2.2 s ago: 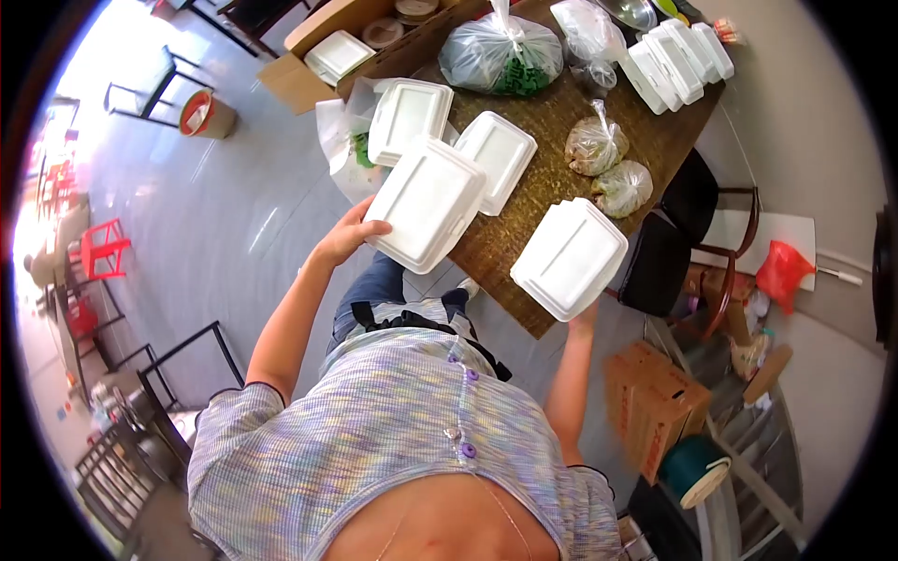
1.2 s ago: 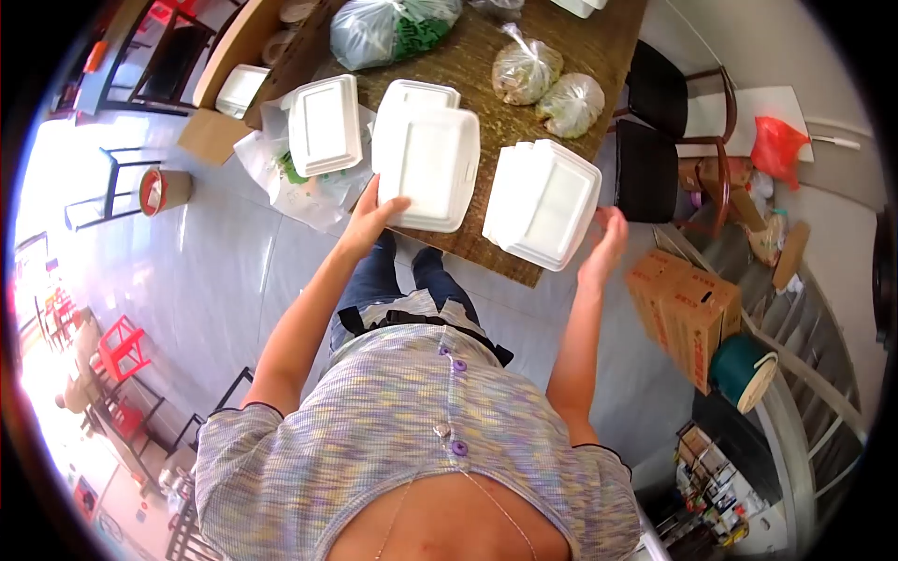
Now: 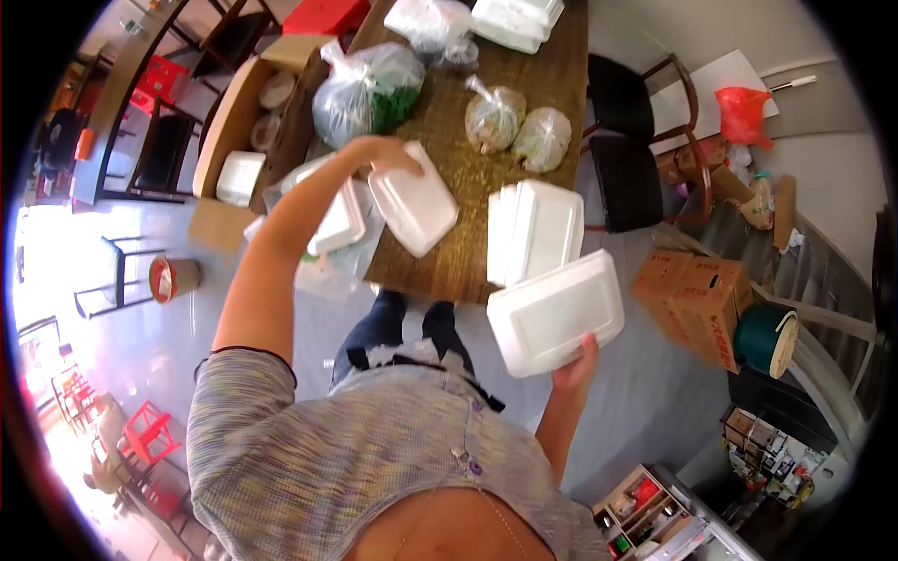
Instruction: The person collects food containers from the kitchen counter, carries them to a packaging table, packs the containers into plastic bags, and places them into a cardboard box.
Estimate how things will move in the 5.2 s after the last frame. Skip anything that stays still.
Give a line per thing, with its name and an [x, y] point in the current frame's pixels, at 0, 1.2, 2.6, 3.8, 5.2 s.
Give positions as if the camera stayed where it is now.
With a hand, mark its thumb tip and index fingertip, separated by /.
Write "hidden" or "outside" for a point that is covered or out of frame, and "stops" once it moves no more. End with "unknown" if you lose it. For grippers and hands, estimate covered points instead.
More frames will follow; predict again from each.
white foam clamshell container: [556, 313] hidden hidden hidden [418, 233]
white foam clamshell container: [414, 199] [445, 231] [459, 231] stops
white foam clamshell container: [335, 215] [335, 215] [330, 208] [458, 231] [458, 231]
white plastic bag with green print: [330, 259] [330, 259] [330, 259] [319, 232] [282, 284]
left hand: [418, 176]/[406, 173] [443, 229]/[427, 211] [306, 226]/[310, 196] [294, 240]/[269, 225] [276, 275]/[288, 273]
right hand: [592, 336]/[584, 307] [586, 241]/[587, 226] [426, 266]/[439, 243] [411, 316]/[408, 318] [283, 253]/[288, 259]

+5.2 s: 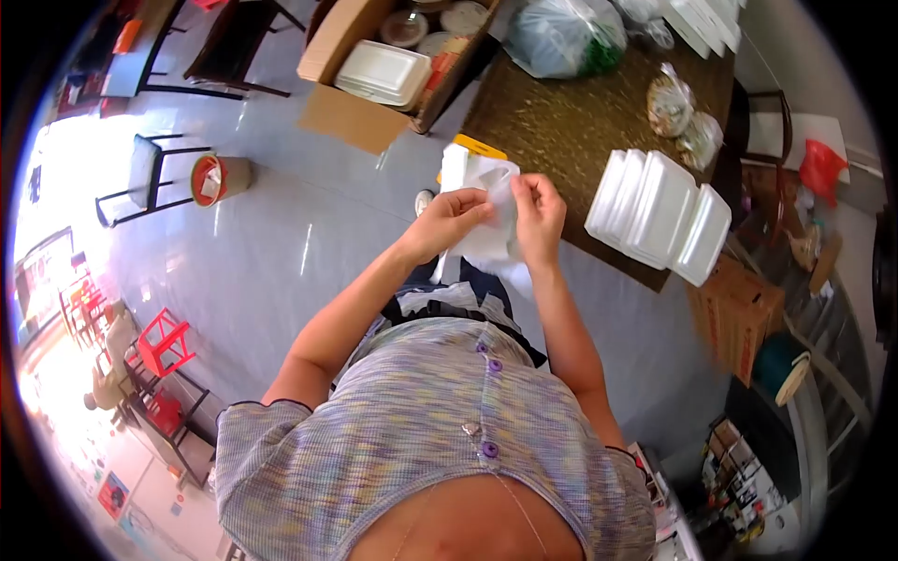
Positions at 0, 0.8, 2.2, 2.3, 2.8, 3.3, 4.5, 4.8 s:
white foam clamshell container: [658, 208] [658, 208] [659, 211] [659, 211] [659, 211] [585, 257] [536, 161] [512, 155]
white plastic bag with green print: [480, 210] [473, 174] [530, 170] [528, 176] [523, 196] [531, 187] [535, 170] [523, 158]
left hand: [486, 201]/[493, 201] [420, 139]/[414, 130] [475, 131]/[478, 128] [477, 138]/[479, 133] [495, 133]/[496, 130] [540, 129]/[537, 119] [519, 251]/[525, 236] [535, 247]/[550, 199]
right hand: [516, 181]/[513, 188] [539, 196]/[547, 186] [670, 207]/[686, 219] [671, 207]/[684, 219] [672, 205]/[679, 199] [614, 250]/[606, 211] [583, 180]/[573, 150] [542, 155]/[556, 137]

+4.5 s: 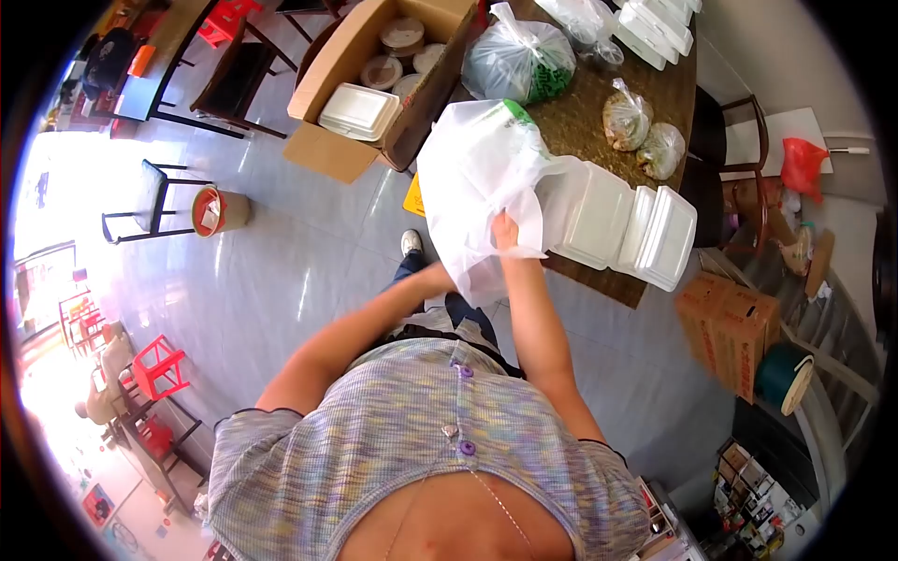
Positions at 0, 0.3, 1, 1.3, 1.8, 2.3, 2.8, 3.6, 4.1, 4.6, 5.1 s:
white foam clamshell container: [477, 175] [467, 179] [458, 217] [436, 204] [454, 182] [465, 181] [455, 183] [489, 169] [489, 177] [514, 180] [522, 135]
white plastic bag with green print: [480, 185] [470, 176] [452, 210] [440, 218] [458, 180] [464, 185] [451, 186] [471, 191] [480, 183] [502, 178] [514, 139]
left hand: [473, 264]/[481, 252] [483, 255]/[489, 206] [482, 119]/[493, 131] [403, 120]/[422, 113] [445, 264]/[411, 261] [439, 241]/[451, 236] [387, 219]/[387, 197] [489, 151]/[499, 125] [489, 166]/[479, 136] [498, 173]/[492, 164] [447, 184]/[416, 142]
right hand: [520, 187]/[514, 164] [494, 176]/[509, 160] [447, 198]/[441, 165] [432, 188]/[415, 154] [495, 161]/[494, 146] [496, 161]/[492, 156] [508, 193]/[533, 136] [531, 151]/[532, 130] [551, 120]/[544, 121] [578, 99]/[582, 112] [610, 129]/[599, 95]

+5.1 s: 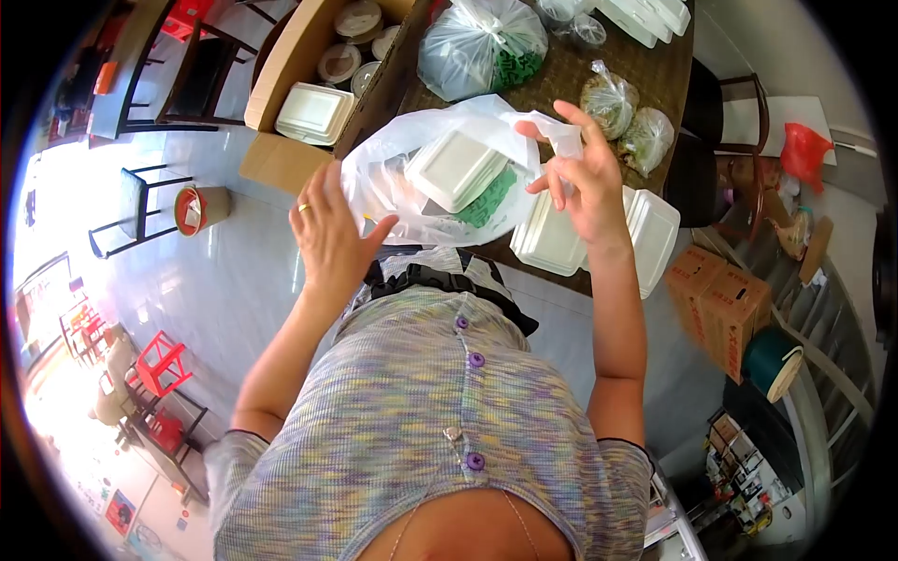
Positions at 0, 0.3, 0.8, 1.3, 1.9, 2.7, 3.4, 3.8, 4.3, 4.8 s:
white foam clamshell container: [510, 242] [510, 242] [510, 242] [510, 242] [510, 242] [510, 242] [510, 242] [510, 242] [510, 242] [545, 253]
white foam clamshell container: [553, 233] [553, 233] [553, 233] [553, 233] [571, 231] [368, 281] [421, 224] [403, 268] [411, 267] [423, 270]
white foam clamshell container: [456, 170] [461, 163] [471, 186] hidden hidden hidden hidden hidden hidden hidden
white plastic bag with green print: [446, 175] [454, 172] [490, 194] [478, 212] [468, 235] [397, 221] [409, 237] [426, 233] [430, 255] [431, 259]
left hand: [386, 216]/[349, 177] [318, 166]/[337, 161] [391, 195]/[387, 131] [382, 236]/[391, 166] [394, 258]/[403, 196] [339, 284]/[354, 252] [355, 286]/[374, 247] [351, 268]/[363, 220] [350, 269]/[352, 198] [351, 275]/[352, 207]
right hand: [564, 157]/[555, 109] [599, 136]/[605, 77] [633, 202]/[640, 167] [579, 265]/[573, 257] [570, 252]/[567, 243] [413, 286]/[413, 263] [432, 206]/[441, 196] [543, 212]/[570, 190] [568, 260]/[567, 263] [559, 229]/[549, 222]

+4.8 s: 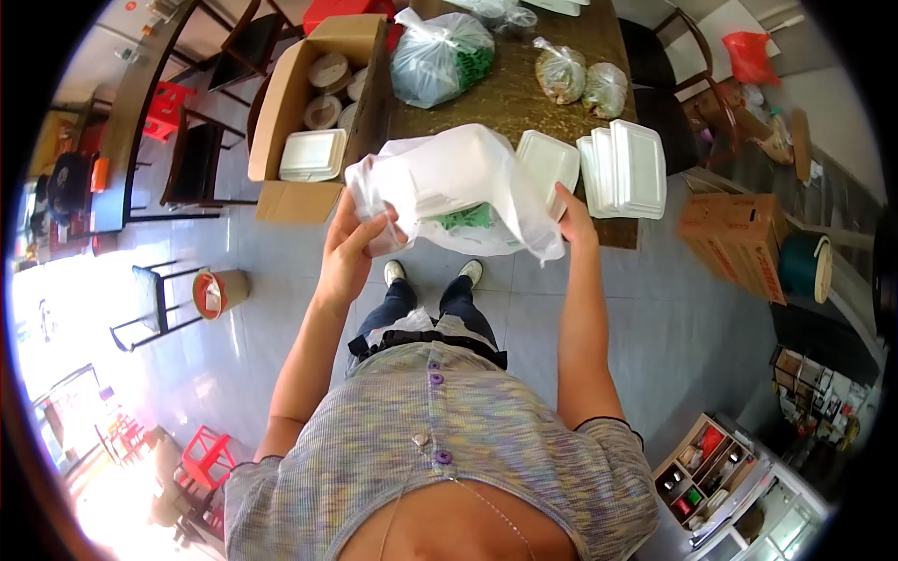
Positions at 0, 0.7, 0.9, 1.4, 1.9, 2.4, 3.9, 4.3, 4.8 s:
white foam clamshell container: [547, 168] [270, 407] [280, 378] [316, 264] [342, 210] [387, 185] [407, 51] hidden hidden
white plastic bag with green print: [452, 189] [403, 200] [372, 213] [380, 216] [437, 202] [441, 193] [491, 143] [475, 131] [493, 142]
left hand: [383, 218]/[372, 167] [372, 238]/[377, 204] [347, 246]/[354, 211] [382, 256]/[391, 216] [370, 234]/[370, 200] [361, 225]/[360, 181] [407, 128]/[426, 114] [527, 125]/[529, 127] [482, 116]/[486, 96]
right hand: [559, 185]/[549, 188] [528, 292]/[511, 272] [464, 266]/[448, 262] [451, 187]/[443, 181] [434, 182]/[433, 174] [436, 186]/[454, 174] [595, 108]/[588, 107] [486, 133]/[490, 104] [509, 97]/[501, 109]

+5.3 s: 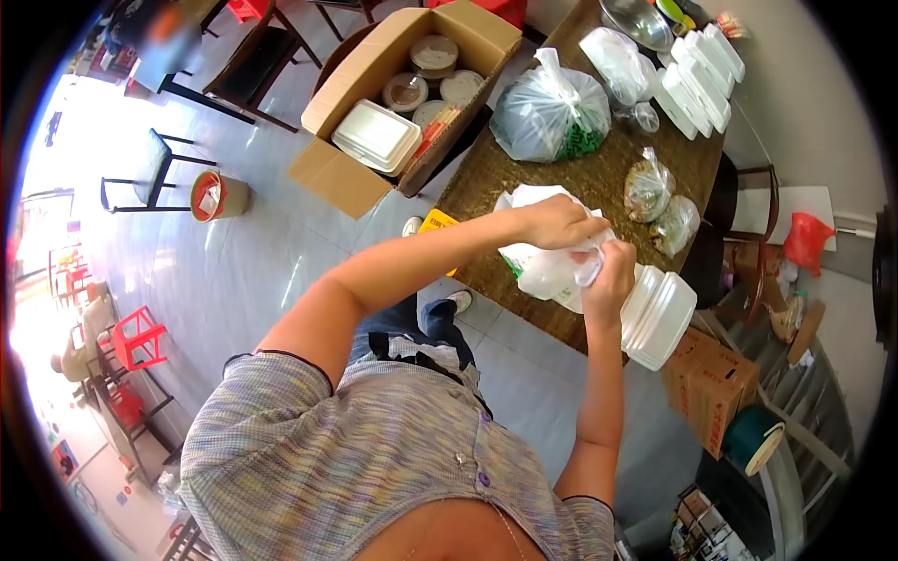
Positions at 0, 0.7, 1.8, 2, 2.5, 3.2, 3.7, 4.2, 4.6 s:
white plastic bag with green print: [551, 252] [559, 246] [552, 237] [551, 239] [549, 252] [568, 254] [480, 114] [418, 73] [426, 84]
left hand: [599, 235]/[582, 247] [582, 213]/[576, 212] [547, 264]/[542, 261] [561, 254]/[560, 247] [584, 252]/[585, 248] [526, 207]/[537, 220] [426, 53]/[454, 59] [388, 49]/[408, 59] [385, 75]/[399, 82]
right hand: [592, 246]/[601, 249] [600, 249]/[599, 261] [578, 262]/[575, 258] [577, 259]/[580, 258] [594, 256]/[596, 264] [613, 256]/[602, 246] [522, 127]/[557, 93] [435, 52]/[437, 47] [434, 67]/[436, 60]

